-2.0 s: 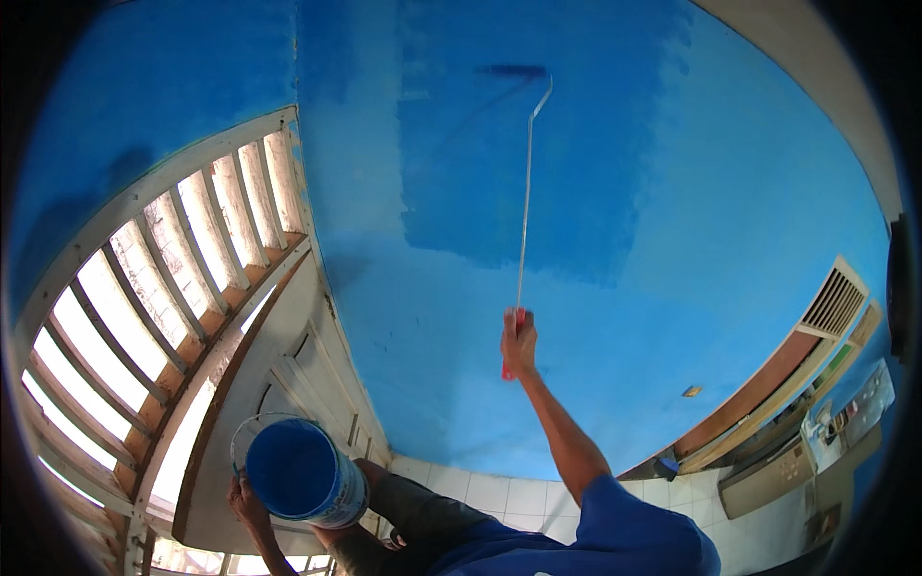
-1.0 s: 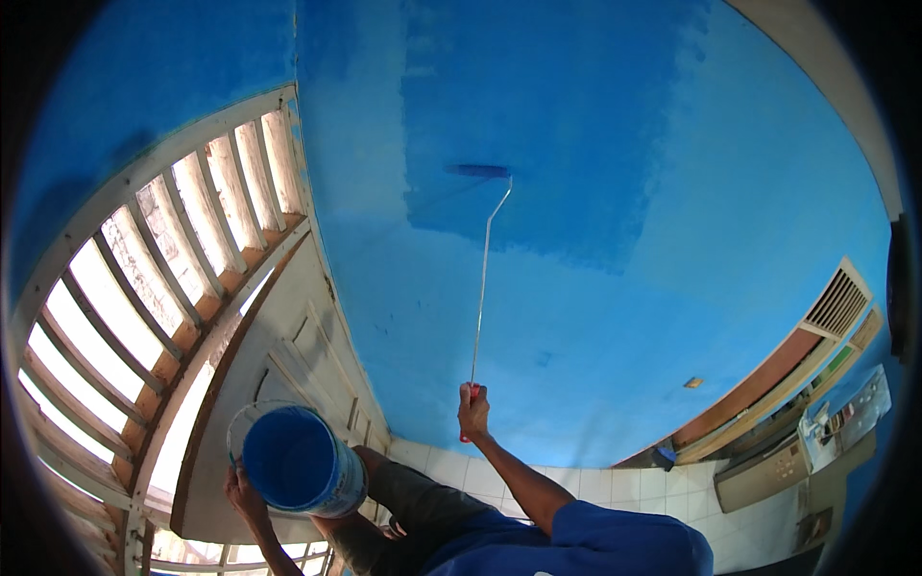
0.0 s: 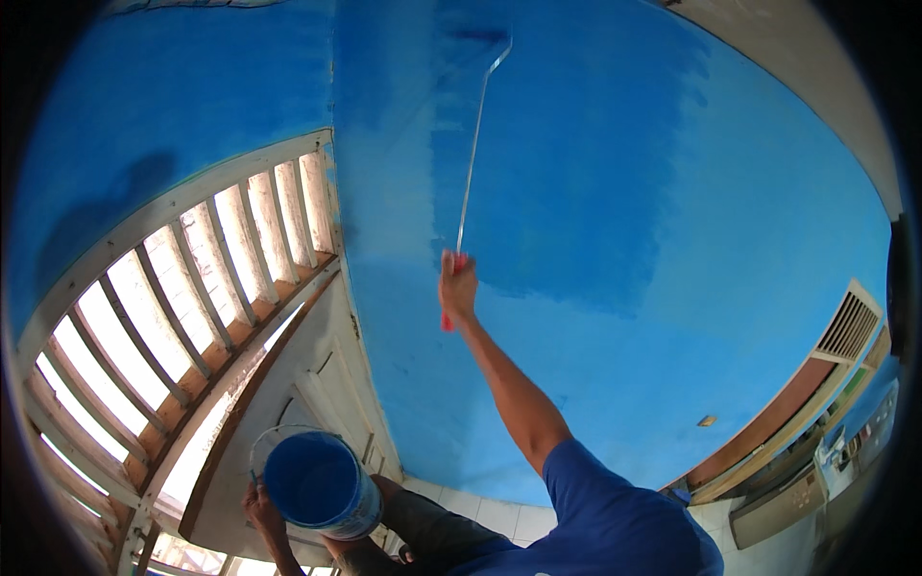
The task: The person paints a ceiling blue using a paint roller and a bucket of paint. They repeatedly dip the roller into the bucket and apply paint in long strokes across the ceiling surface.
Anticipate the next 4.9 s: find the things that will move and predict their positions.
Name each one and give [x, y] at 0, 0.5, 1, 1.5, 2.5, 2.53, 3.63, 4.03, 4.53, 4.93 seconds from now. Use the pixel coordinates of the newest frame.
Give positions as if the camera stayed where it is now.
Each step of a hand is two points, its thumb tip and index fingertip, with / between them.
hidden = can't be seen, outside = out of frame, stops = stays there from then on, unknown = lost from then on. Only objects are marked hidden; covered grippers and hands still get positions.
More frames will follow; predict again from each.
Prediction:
long paint roller with red handle: [471, 170] [462, 115] [450, 119] [440, 282] [531, 387] [532, 387] [515, 336] [507, 389] [502, 337] [511, 409]
right hand: [447, 250]/[455, 260] [437, 199]/[447, 214] [427, 195]/[439, 210] [420, 366]/[431, 370] [519, 480]/[529, 481] [519, 477]/[527, 481] [488, 420]/[488, 424] [486, 460]/[488, 466] [477, 420]/[477, 423] [501, 481]/[503, 492]

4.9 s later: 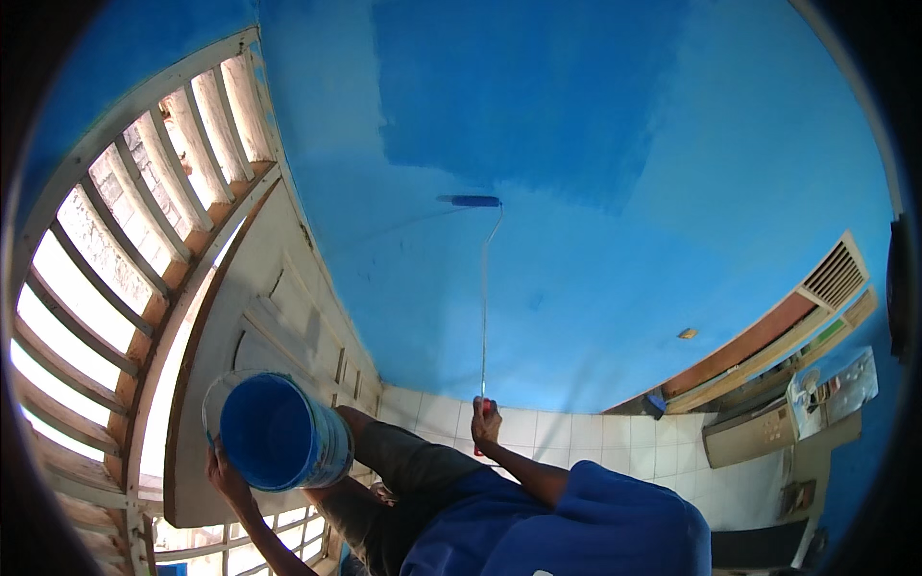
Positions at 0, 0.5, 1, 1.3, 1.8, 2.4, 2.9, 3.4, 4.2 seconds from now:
long paint roller with red handle: [484, 314] [520, 294] [563, 151] [605, 36] [583, 135] [540, 267] [528, 248] [504, 280] [452, 311]
right hand: [478, 397]/[481, 408] [495, 380]/[496, 388] [524, 253]/[518, 272] [579, 119]/[576, 146] [554, 233]/[553, 254] [520, 360]/[522, 367] [503, 338]/[505, 346] [487, 369]/[490, 374] [548, 380]/[559, 366]

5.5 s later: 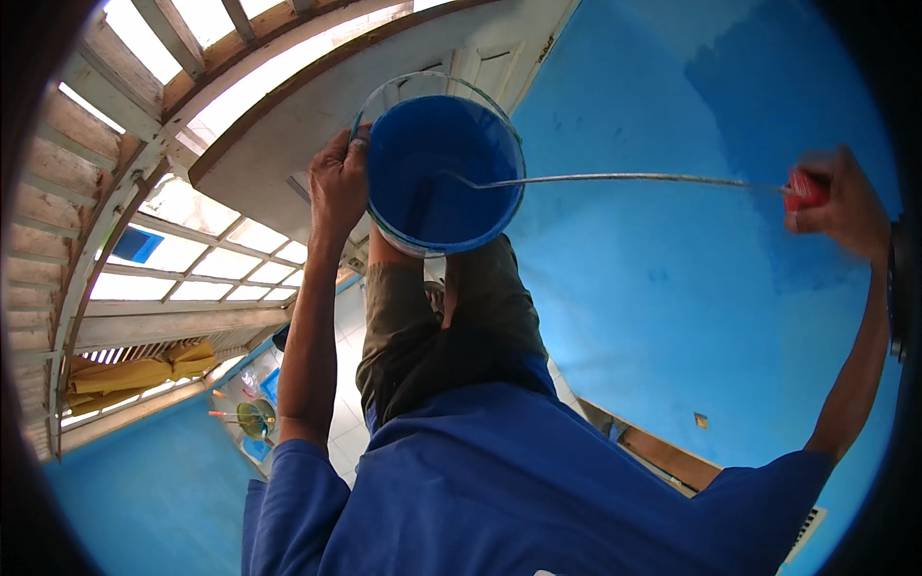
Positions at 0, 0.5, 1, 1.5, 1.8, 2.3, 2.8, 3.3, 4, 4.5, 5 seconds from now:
long paint roller with red handle: [627, 176] [626, 168] [599, 198] [551, 235] [565, 229] [857, 226] hidden hidden [807, 238] [696, 266] [745, 237]
blue paint bucket: [442, 174] [439, 172] [434, 168] [436, 169] [425, 169] [418, 171] [419, 168] [417, 171] [414, 169] stops
left hand: [360, 132]/[369, 127] [357, 132]/[364, 126] [352, 123]/[361, 121] [355, 125]/[365, 120] [349, 141]/[356, 124] [347, 124]/[353, 127] [342, 125]/[354, 127] [341, 131]/[355, 128] [339, 123]/[350, 127] [335, 124]/[347, 122] [331, 124]/[343, 121]
right hand: [804, 230]/[805, 178] [808, 223]/[809, 165] [760, 324]/[774, 315] [661, 374]/[669, 361] [634, 386]/[643, 375] [775, 323]/[769, 324] [867, 263]/[852, 262] [854, 235]/[842, 241] [738, 268]/[729, 272] [621, 307]/[621, 312] [663, 277]/[660, 282]

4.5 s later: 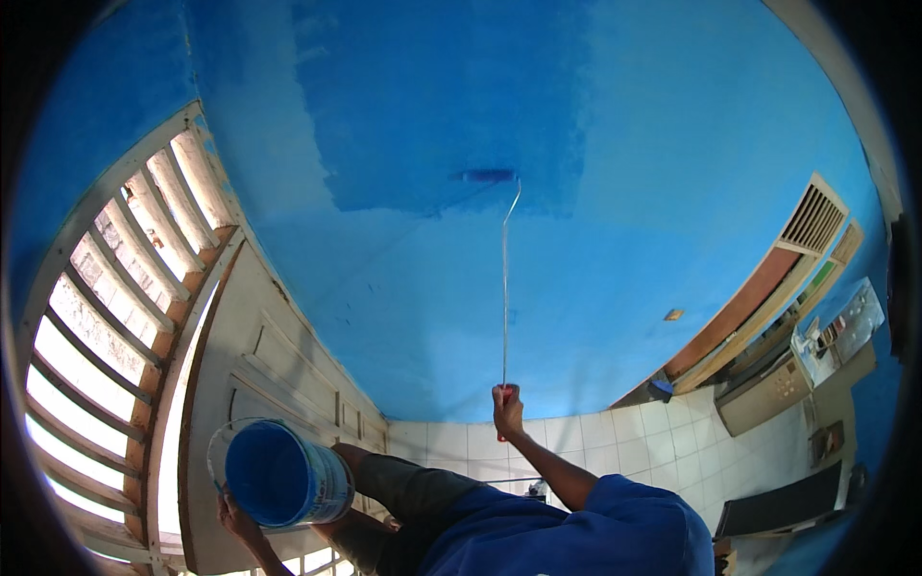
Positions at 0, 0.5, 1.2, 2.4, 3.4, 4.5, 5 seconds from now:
long paint roller with red handle: [506, 295] [498, 237] [478, 276] [497, 88] [483, 173] [444, 233] [436, 263]
right hand: [496, 388]/[504, 386] [485, 345]/[493, 344] [461, 373]/[470, 373] [478, 179]/[491, 190] [471, 283]/[481, 286] [433, 339]/[445, 338] [423, 365]/[435, 364]

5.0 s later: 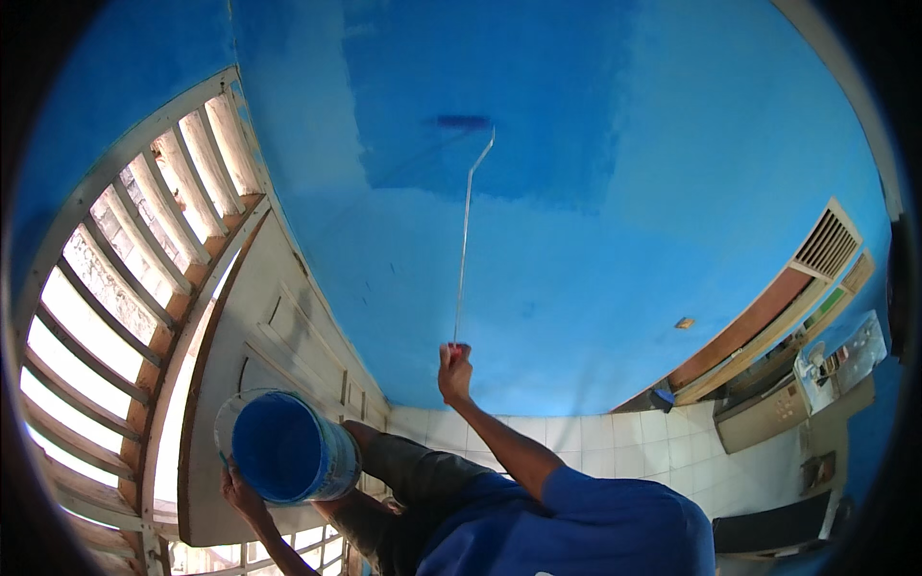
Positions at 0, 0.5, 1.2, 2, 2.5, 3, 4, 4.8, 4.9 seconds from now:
long paint roller with red handle: [464, 248] [457, 293] [442, 145] [433, 18] [422, 109] [441, 297] [518, 221] [500, 1] outside
right hand: [442, 347]/[454, 347] [441, 380]/[452, 381] [419, 254]/[434, 257] [407, 98]/[426, 112] [402, 206]/[419, 211] [434, 383]/[449, 382] [503, 327]/[511, 328] [475, 82]/[492, 96] [471, 84]/[488, 98]

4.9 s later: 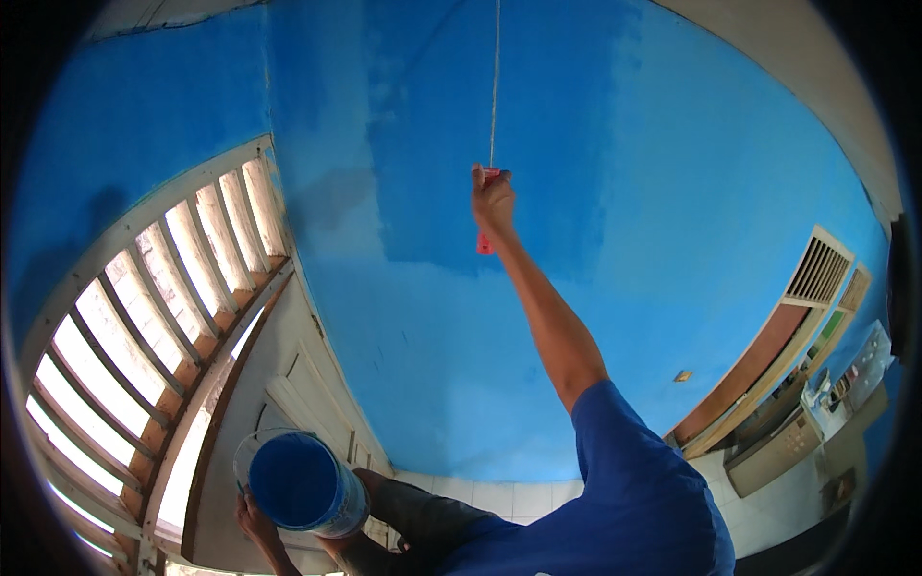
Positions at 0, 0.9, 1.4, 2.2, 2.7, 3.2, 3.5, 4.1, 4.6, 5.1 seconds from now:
long paint roller with red handle: [496, 94] [497, 368] [556, 345] [580, 110] [593, 110] [566, 245] [545, 344] [550, 269] [536, 116] [521, 194]
right hand: [476, 173]/[490, 184] [499, 453]/[510, 452] [545, 425]/[549, 430] [570, 182]/[574, 199] [580, 184]/[583, 199] [549, 334]/[554, 344] [530, 426]/[536, 428] [537, 362]/[542, 366] [517, 190]/[530, 204] [506, 279]/[516, 290]

